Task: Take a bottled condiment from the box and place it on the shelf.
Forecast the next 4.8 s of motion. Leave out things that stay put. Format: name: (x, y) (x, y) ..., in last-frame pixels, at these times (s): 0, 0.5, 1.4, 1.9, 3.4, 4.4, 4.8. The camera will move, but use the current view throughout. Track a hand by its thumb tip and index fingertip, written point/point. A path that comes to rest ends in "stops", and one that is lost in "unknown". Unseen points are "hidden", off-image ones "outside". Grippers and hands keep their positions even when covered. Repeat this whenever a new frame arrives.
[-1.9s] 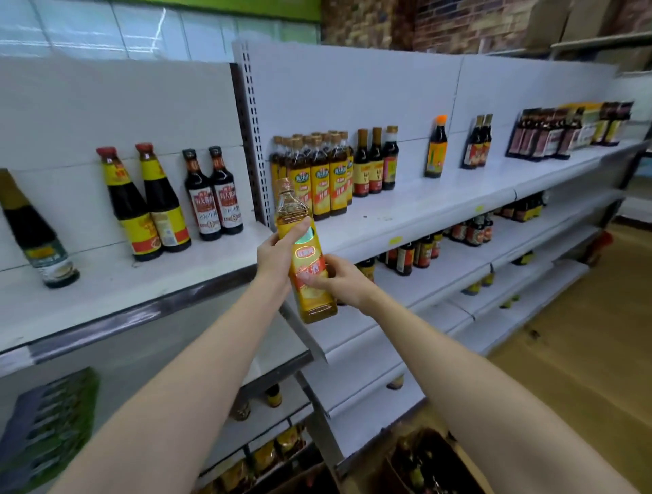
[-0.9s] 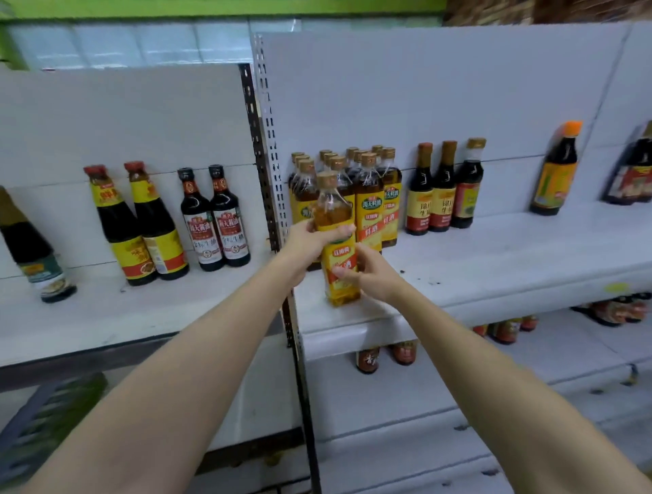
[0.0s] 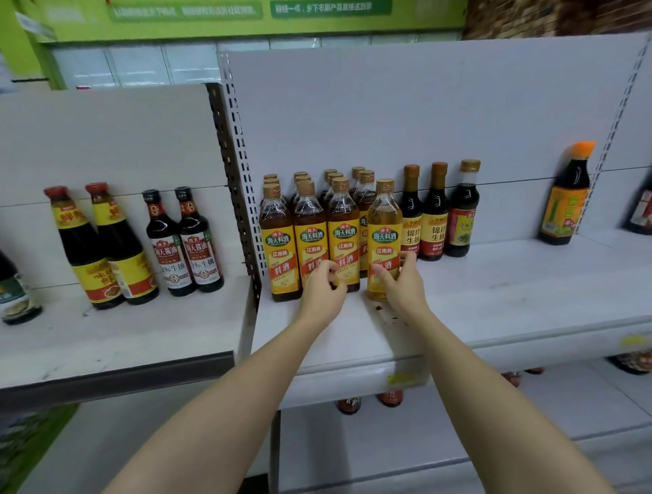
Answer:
yellow-label cooking wine bottle: (384, 244) (376, 236) (375, 233) (375, 235) (375, 235) (375, 235) hidden
left hand: (342, 279)/(340, 266) (342, 304)/(334, 270) (336, 291)/(327, 261) (333, 298)/(324, 264) (313, 259)/(310, 239) (128, 355)/(131, 365) outside
right hand: (374, 265)/(391, 256) (380, 269)/(391, 265) (376, 269)/(376, 269) (375, 272)/(373, 266) (354, 250)/(358, 241) (159, 344)/(163, 345) outside

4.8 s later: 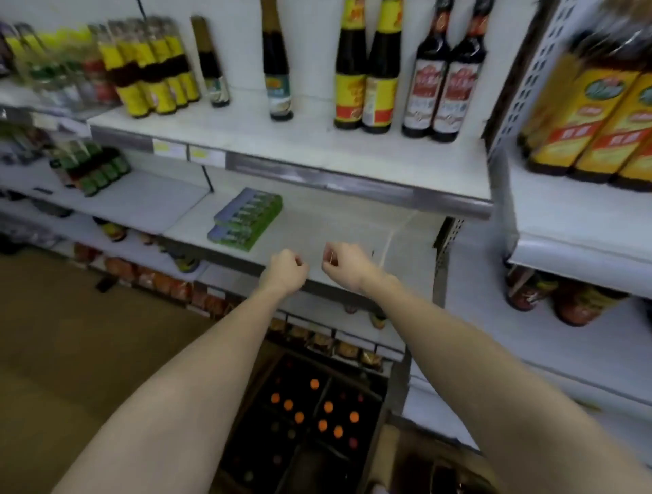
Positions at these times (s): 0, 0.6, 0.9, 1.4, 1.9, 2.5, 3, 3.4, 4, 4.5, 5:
yellow-label cooking wine bottle: hidden (262, 443) (262, 443) hidden hidden (255, 457) (237, 379) (244, 276) (332, 119) (584, 107) (629, 134)
left hand: (302, 266)/(300, 278) (243, 386)/(243, 392) (243, 424)/(243, 426) (251, 468)/(250, 466) (250, 476)/(251, 472) (243, 460)/(241, 462) (240, 384)/(238, 358) (263, 289)/(268, 253) (369, 103)/(347, 80) outside/(608, 56) outside/(633, 88)
right hand: (325, 262)/(328, 264) (273, 401)/(275, 399) (275, 433)/(279, 422) (271, 465)/(272, 450) (275, 474)/(273, 455) (260, 466)/(264, 462) (235, 370)/(241, 368) (236, 242)/(246, 244) (328, 183)/(336, 155) (541, 164)/(553, 120) (584, 188)/(601, 141)

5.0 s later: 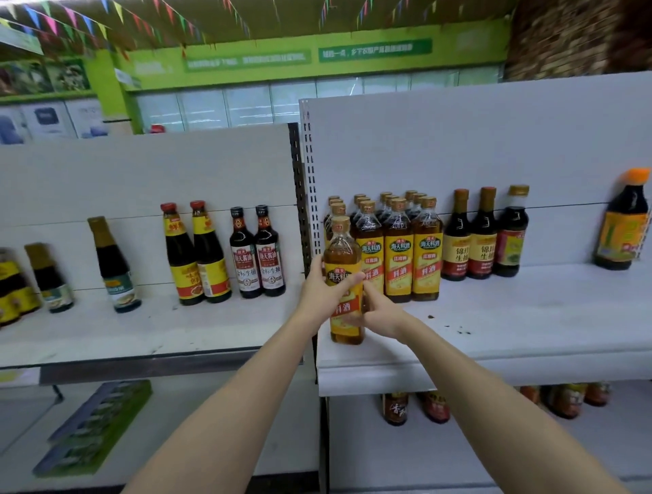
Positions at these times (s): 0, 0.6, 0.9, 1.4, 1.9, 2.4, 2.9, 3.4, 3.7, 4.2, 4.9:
yellow-label cooking wine bottle: (345, 283) (347, 268) (344, 266) stops
left hand: (362, 273)/(337, 256) (350, 283)/(344, 272) (343, 280)/(344, 284) (344, 288)/(338, 282) (344, 289)/(341, 283) (313, 289)/(319, 299) (191, 359)/(196, 372) outside outside outside outside
right hand: (343, 321)/(343, 286) (350, 309)/(357, 302) (349, 309)/(355, 293) (348, 305)/(354, 293) (349, 302)/(356, 293) (325, 294)/(332, 303) (207, 361)/(213, 375) outside outside outside outside

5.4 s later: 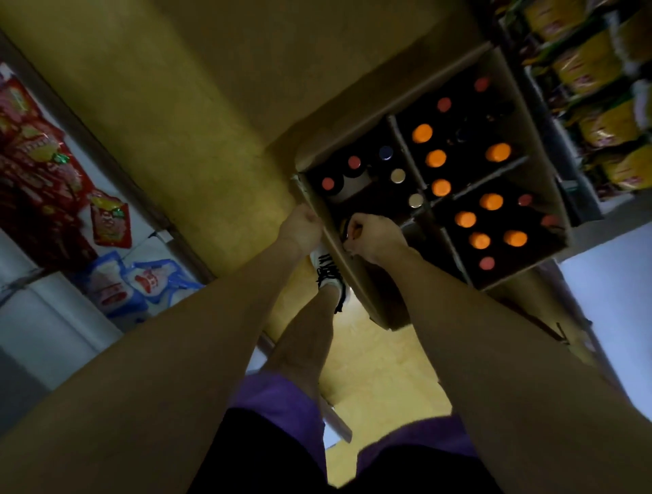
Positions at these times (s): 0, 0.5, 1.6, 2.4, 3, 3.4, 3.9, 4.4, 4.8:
yellow-label cooking wine bottle: (349, 234) (523, 214) hidden hidden hidden hidden hidden hidden hidden
left hand: (316, 221)/(318, 220) (422, 174)/(450, 168) unknown
right hand: (347, 243)/(351, 240) (486, 228)/(485, 210) unknown

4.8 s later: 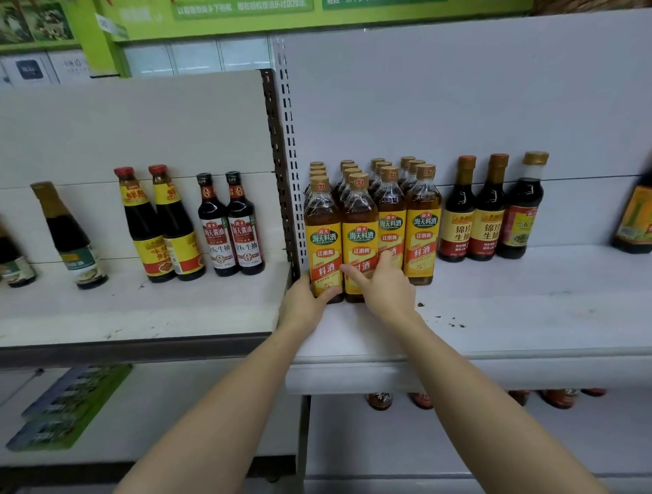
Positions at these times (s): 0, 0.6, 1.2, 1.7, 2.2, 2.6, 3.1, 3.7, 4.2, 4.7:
left hand: (339, 285)/(323, 274) (336, 268)/(319, 263) (333, 267)/(314, 263) (294, 278)/(293, 287) (138, 346)/(143, 366) (45, 442)/(51, 461) outside outside outside outside
right hand: (343, 263)/(376, 264) (353, 263)/(369, 264) (360, 261)/(372, 269) (329, 273)/(340, 302) (135, 337)/(155, 372) (42, 426)/(69, 463) outside outside outside outside

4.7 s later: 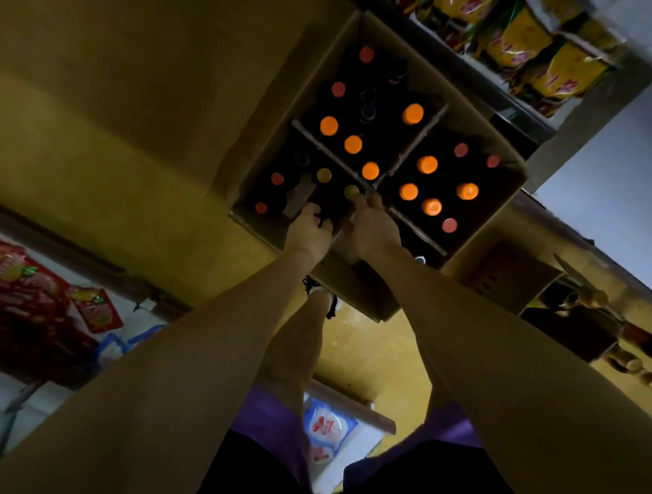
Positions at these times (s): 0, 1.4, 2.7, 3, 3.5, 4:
yellow-label cooking wine bottle: (351, 193) (416, 302) hidden hidden hidden hidden
left hand: (326, 219)/(320, 209) (332, 243)/(308, 184) unknown
right hand: (349, 224)/(355, 191) (404, 202)/(512, 245) unknown

